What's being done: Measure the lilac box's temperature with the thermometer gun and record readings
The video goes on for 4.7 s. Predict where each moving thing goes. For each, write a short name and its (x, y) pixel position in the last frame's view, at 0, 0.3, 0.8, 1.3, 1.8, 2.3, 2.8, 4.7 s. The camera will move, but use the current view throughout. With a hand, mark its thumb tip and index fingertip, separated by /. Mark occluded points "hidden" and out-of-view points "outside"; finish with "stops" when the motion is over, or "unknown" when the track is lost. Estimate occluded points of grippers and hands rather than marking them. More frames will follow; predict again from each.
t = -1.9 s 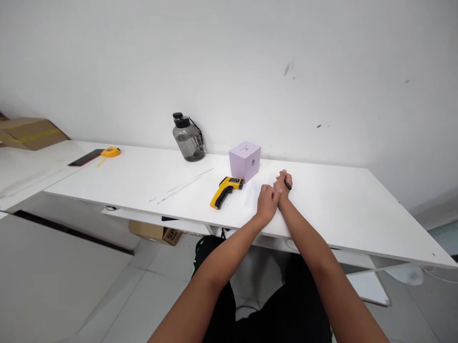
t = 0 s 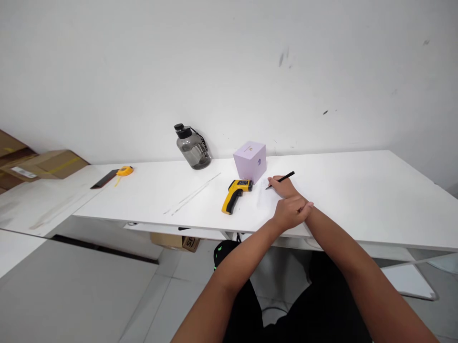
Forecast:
black pen: (281, 179) (281, 180) (281, 179) (281, 178) (281, 179) (282, 179) (281, 179) (296, 172)
left hand: (311, 202)/(299, 214) (310, 202)/(298, 213) (310, 202)/(298, 214) (310, 202)/(298, 213) (310, 202)/(299, 214) (309, 201)/(301, 213) (309, 201)/(302, 214) (289, 194)/(285, 209)
right hand: (268, 178)/(269, 186) (268, 179)/(269, 187) (268, 178)/(269, 187) (269, 177)/(269, 186) (269, 178)/(270, 186) (269, 177)/(270, 185) (269, 178)/(270, 186) (288, 162)/(282, 176)

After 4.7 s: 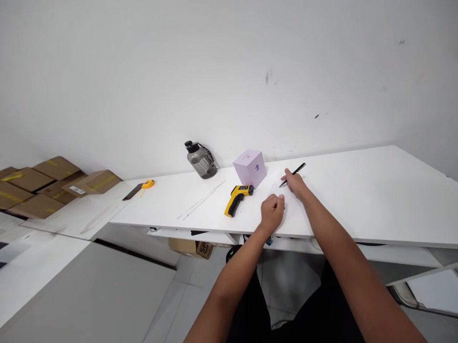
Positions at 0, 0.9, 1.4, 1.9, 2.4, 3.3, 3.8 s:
yellow and black thermometer gun: (238, 194) (244, 191) (270, 169) (278, 170) (271, 171) stops
black pen: (293, 174) (278, 177) (290, 174) stops
left hand: (281, 194)/(279, 209) (239, 197)/(249, 203) (267, 168)/(278, 178) (258, 176)/(239, 171) (260, 176)/(247, 173) stops
right hand: (284, 165)/(280, 178) (285, 179)/(282, 172) (271, 165)/(270, 173) (270, 171)/(272, 170) (262, 177)/(269, 172) stops

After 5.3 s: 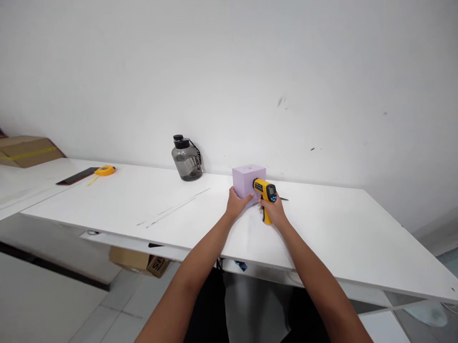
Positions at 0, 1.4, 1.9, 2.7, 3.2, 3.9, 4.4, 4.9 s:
yellow and black thermometer gun: (266, 194) (265, 193) (266, 194) (266, 194) (273, 192) (262, 190) (258, 194) (258, 190)
lilac box: (248, 181) (247, 181) (247, 181) (248, 181) (250, 181) (233, 180) stops
left hand: (252, 194)/(239, 188) (252, 194)/(238, 188) (252, 194)/(238, 188) (253, 195)/(239, 188) (255, 195)/(240, 189) (253, 196)/(241, 185) (267, 212)/(258, 193) (266, 204)/(256, 192)
right hand: (259, 200)/(264, 195) (258, 200)/(265, 192) (259, 201)/(265, 192) (258, 201)/(264, 193) (264, 193)/(270, 190) (258, 200)/(267, 183) (255, 201)/(265, 185) (254, 208)/(255, 193)

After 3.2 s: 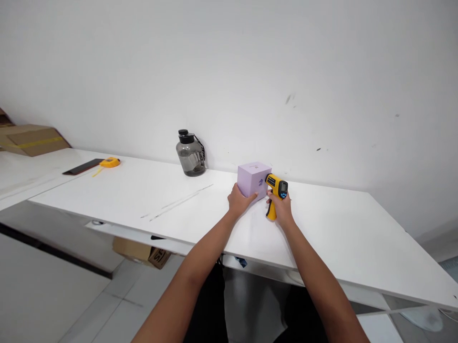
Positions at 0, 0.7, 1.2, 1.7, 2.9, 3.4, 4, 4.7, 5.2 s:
yellow and black thermometer gun: (277, 191) (265, 189) (262, 192) (261, 188) (256, 182) (256, 184) (258, 182) stops
lilac box: (253, 179) (236, 178) stops
black pen: (286, 198) (286, 198) (286, 198) (286, 198) (274, 197) (291, 184) (272, 222) stops
left hand: (258, 193)/(243, 187) (256, 194)/(245, 182) (270, 211)/(262, 191) (268, 202)/(259, 190) (262, 198)/(252, 183) (263, 200)/(253, 185) (262, 206)/(256, 186) (259, 204)/(257, 190) (258, 204)/(254, 188)
right hand: (267, 191)/(274, 189) (261, 199)/(271, 181) (258, 199)/(269, 183) (257, 206)/(258, 191) (277, 199)/(276, 197) (287, 184)/(288, 189) (260, 212)/(259, 214) (260, 214)/(264, 228) (261, 214)/(262, 226)

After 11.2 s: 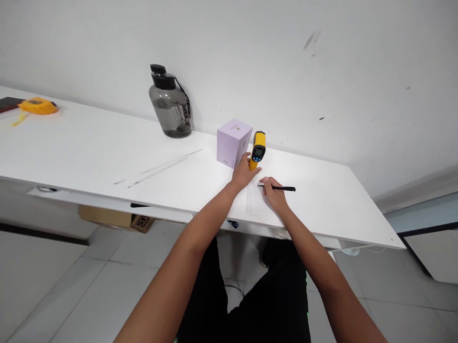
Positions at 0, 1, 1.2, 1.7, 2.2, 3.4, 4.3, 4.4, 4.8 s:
yellow and black thermometer gun: (258, 150) (257, 149) (257, 148) (255, 151) (261, 154) (270, 157) (262, 160) stops
lilac box: (234, 142) (234, 142) (234, 142) (234, 142) (234, 142) (240, 147) (243, 147) stops
black pen: (278, 188) (267, 188) (261, 177) (272, 184) stops
left hand: (260, 168)/(251, 153) (262, 165)/(253, 160) (262, 168)/(252, 160) (263, 171)/(252, 162) (259, 174)/(259, 166) (243, 153)/(227, 153) unknown
right hand: (264, 177)/(259, 183) (275, 181)/(272, 173) (276, 182)/(272, 173) (258, 173)/(265, 161) (252, 166)/(255, 160) (261, 159)/(262, 160) (256, 165)/(257, 161) stops

